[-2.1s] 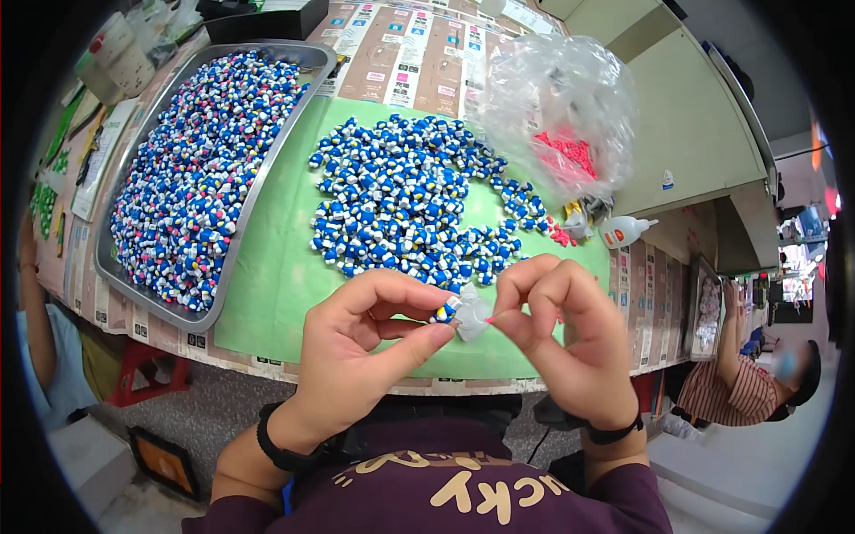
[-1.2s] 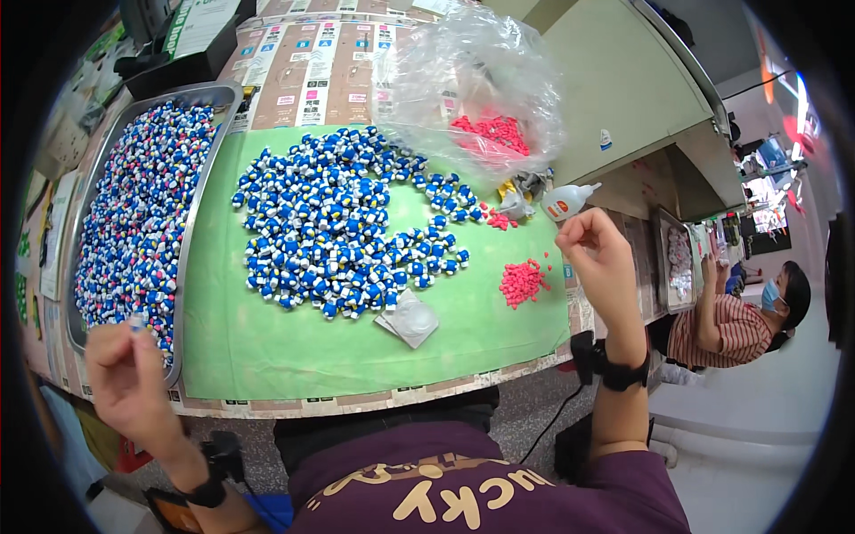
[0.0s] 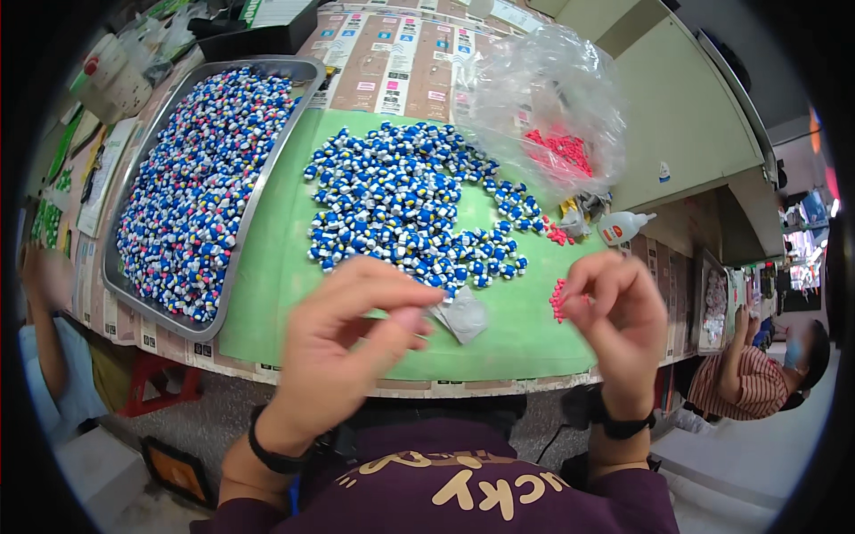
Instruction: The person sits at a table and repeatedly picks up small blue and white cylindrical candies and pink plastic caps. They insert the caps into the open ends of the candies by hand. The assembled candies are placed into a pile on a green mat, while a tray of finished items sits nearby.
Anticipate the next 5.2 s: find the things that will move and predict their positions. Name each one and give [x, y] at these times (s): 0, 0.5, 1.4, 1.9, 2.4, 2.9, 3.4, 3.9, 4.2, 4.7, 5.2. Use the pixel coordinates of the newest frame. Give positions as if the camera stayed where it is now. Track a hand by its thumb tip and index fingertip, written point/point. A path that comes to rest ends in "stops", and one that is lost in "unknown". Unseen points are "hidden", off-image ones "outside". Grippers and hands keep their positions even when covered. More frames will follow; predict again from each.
blue and white candy: hidden hidden [409, 294] [460, 316] [365, 304] hidden hidden hidden hidden hidden hidden
blue and white candy: hidden hidden hidden hidden hidden hidden [376, 300] [372, 311] [373, 326] [470, 361] [455, 363]
small pink cap: hidden [489, 361] [475, 338] [466, 323] hidden hidden hidden hidden hidden hidden hidden
small pink cap: hidden hidden hidden hidden hidden hidden hidden hidden hidden [501, 380] [493, 343]
left hand: [413, 317]/[433, 294] [476, 355]/[480, 358] [401, 311]/[404, 277] [449, 341]/[450, 306] [352, 313]/[350, 312] [333, 273]/[335, 247] [365, 308]/[377, 296] [372, 327]/[372, 298] [382, 346]/[364, 311] [484, 380]/[497, 369] [471, 381]/[479, 369]
right hand: [564, 307]/[594, 304] [490, 368]/[523, 368] [497, 305]/[510, 300] [477, 326]/[515, 329] [508, 318]/[550, 288] [620, 283]/[628, 280] [595, 308]/[601, 303] [599, 316]/[604, 310] [600, 318]/[604, 313] [499, 383]/[531, 389] [499, 391]/[509, 391]

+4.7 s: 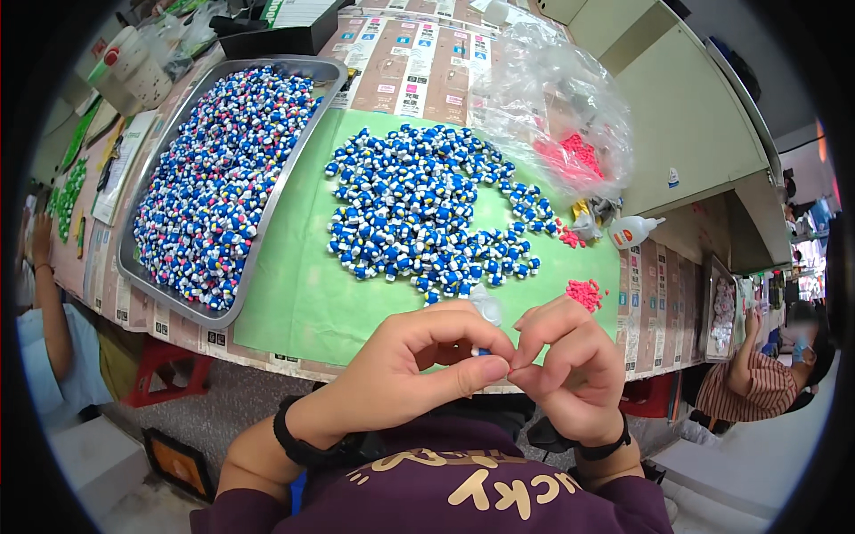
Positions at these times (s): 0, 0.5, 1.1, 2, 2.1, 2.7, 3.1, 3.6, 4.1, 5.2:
blue and white candy: [481, 352] [466, 356] [403, 325] [457, 339] [456, 348] hidden hidden hidden hidden hidden
small pink cap: [510, 371] [503, 337] [495, 304] hidden hidden hidden hidden hidden hidden hidden
left hand: [494, 371]/[506, 361] [481, 373]/[489, 362] [406, 334]/[419, 312] [451, 360]/[444, 345] [450, 365]/[442, 350] [300, 255]/[293, 235] [363, 283]/[368, 266] [365, 275]/[364, 269] [485, 350]/[500, 341] [426, 331]/[441, 299]
right hand: [509, 375]/[539, 379] [508, 384]/[518, 382] [511, 301]/[518, 296] [464, 349]/[515, 325] [465, 356]/[514, 325] [643, 282]/[655, 284] [615, 292]/[619, 289] [613, 297]/[616, 291] [543, 333]/[571, 336] [517, 304]/[518, 300]

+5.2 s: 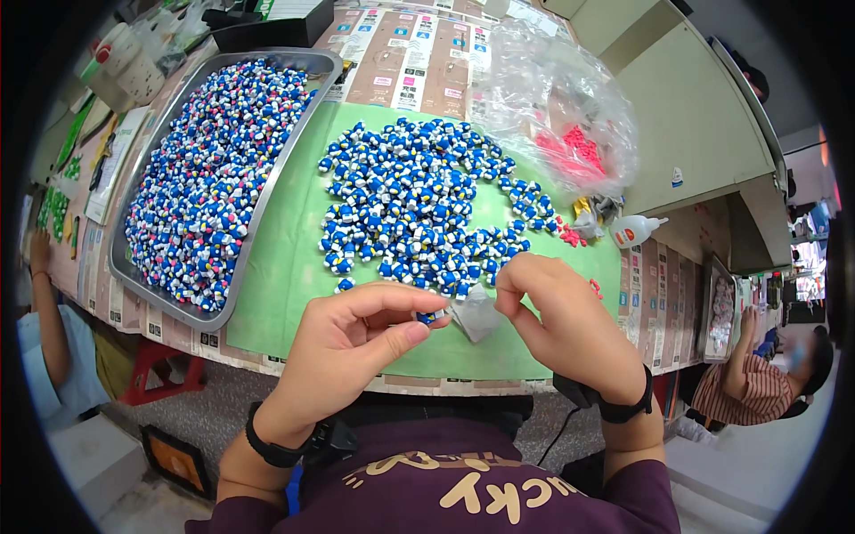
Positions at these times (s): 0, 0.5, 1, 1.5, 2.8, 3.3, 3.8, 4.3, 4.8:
blue and white candy: [432, 315] [443, 313] [377, 313] hidden hidden hidden hidden hidden hidden
blue and white candy: hidden hidden hidden hidden hidden [421, 295] [416, 298] [458, 319] [309, 293]
small pink cap: hidden hidden hidden hidden [470, 356] [484, 328] [496, 306] [464, 330] hidden
left hand: [423, 335]/[439, 301] [438, 337]/[439, 300] [370, 326]/[367, 320] [288, 263]/[285, 233] [452, 351]/[461, 349] [415, 308]/[432, 278] [407, 319]/[402, 287] [449, 343]/[447, 309] [308, 302]/[292, 294]
right hand: [517, 306]/[518, 302] [459, 326]/[500, 336] [526, 319]/[556, 310] [608, 295]/[612, 293] [484, 363]/[495, 362] [525, 302]/[530, 296] [510, 303]/[529, 303] [478, 333]/[513, 341] [563, 291]/[587, 291]

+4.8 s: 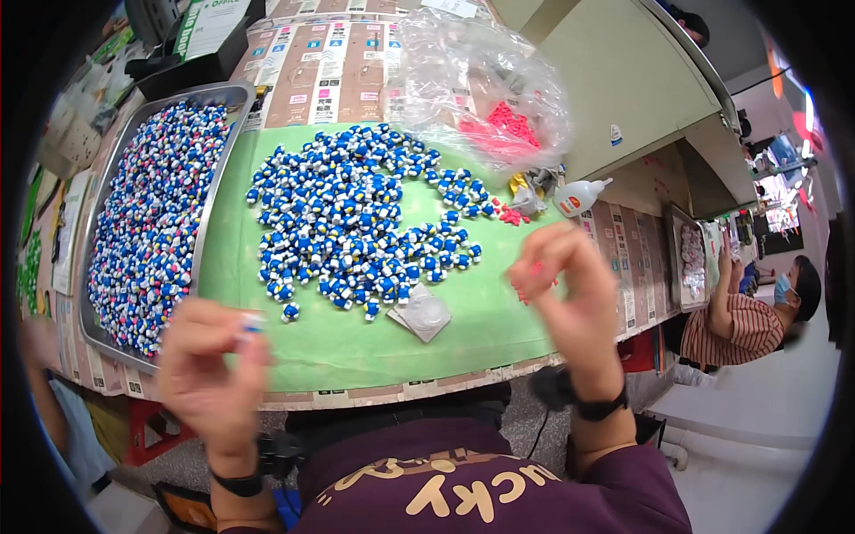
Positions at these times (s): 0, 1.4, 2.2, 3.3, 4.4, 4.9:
blue and white candy: [290, 311] [422, 368] [384, 341] [400, 346] hidden hidden
small pink cap: hidden [456, 380] [446, 302] hidden hidden hidden
left hand: [252, 335]/[233, 331] [427, 381]/[438, 368] [395, 364]/[401, 320] [404, 361]/[389, 350] [342, 282]/[331, 200] [331, 343]/[305, 259]
right hand: [509, 276]/[533, 273] [465, 383]/[485, 383] [466, 300]/[469, 293] [411, 354]/[456, 354] outside [606, 509]/outside

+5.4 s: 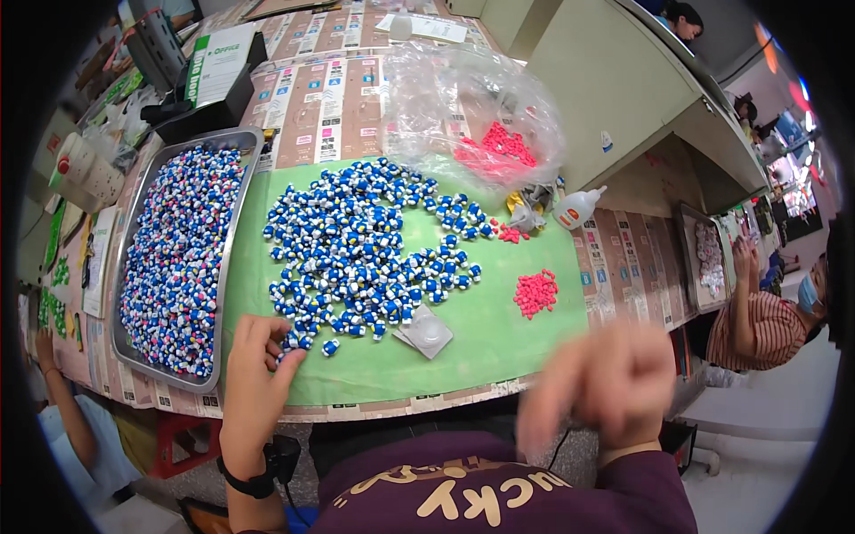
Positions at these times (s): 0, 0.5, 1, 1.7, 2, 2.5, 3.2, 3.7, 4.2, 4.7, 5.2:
blue and white candy: hidden hidden hidden hidden hidden hidden [378, 343] [361, 344] [372, 339] [385, 336] [370, 320]
small pink cap: hidden hidden hidden hidden hidden hidden hidden hidden [431, 340] [400, 343] [376, 336]
left hand: [300, 360]/[285, 329] [271, 342]/[265, 328] [226, 280]/[239, 273] [375, 350]/[381, 355] [370, 355]/[376, 360] [375, 362]/[369, 362] [379, 354]/[400, 322] [361, 355]/[369, 317] [363, 349]/[371, 313] [362, 341]/[378, 305] [374, 341]/[378, 300]
right hand: [580, 417]/[589, 411] [549, 276]/[560, 268] [541, 269]/[547, 265] [415, 393]/[432, 395] [405, 384]/[419, 390] [398, 367]/[421, 362] [468, 322]/[483, 319] [459, 318]/[460, 312] [439, 341]/[481, 348] [411, 345]/[454, 355] [394, 340]/[427, 346]

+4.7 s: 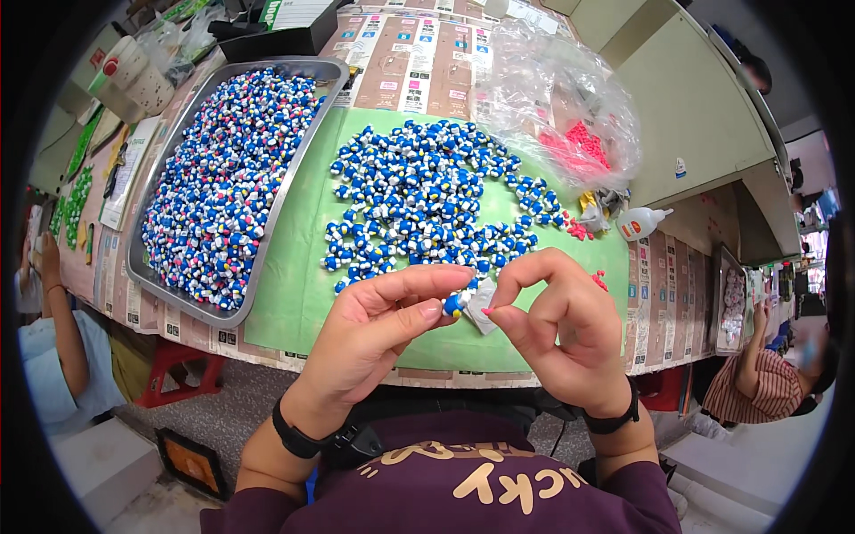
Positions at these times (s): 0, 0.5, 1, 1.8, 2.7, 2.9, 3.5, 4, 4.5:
blue and white candy: [457, 302] [443, 282] [460, 302] hidden hidden hidden hidden hidden hidden
small pink cap: [485, 311] [456, 299] [466, 308] hidden hidden hidden hidden hidden hidden
small pink cap: hidden hidden hidden hidden hidden hidden hidden [510, 339] [491, 364]
left hand: [433, 302]/[455, 268] [445, 304]/[452, 263] [461, 319]/[468, 276] [217, 232]/[209, 204] [378, 316]/[388, 303] [377, 314]/[391, 299] [363, 330]/[366, 307] [434, 334]/[446, 322] [482, 359]/[489, 359]
right hand: [494, 315]/[540, 334] [472, 307]/[511, 319] [472, 319]/[508, 326] [610, 273]/[617, 270] [619, 270]/[628, 270] [629, 262]/[641, 268] [609, 270]/[625, 286] [518, 337]/[553, 348] [508, 372]/[517, 375]

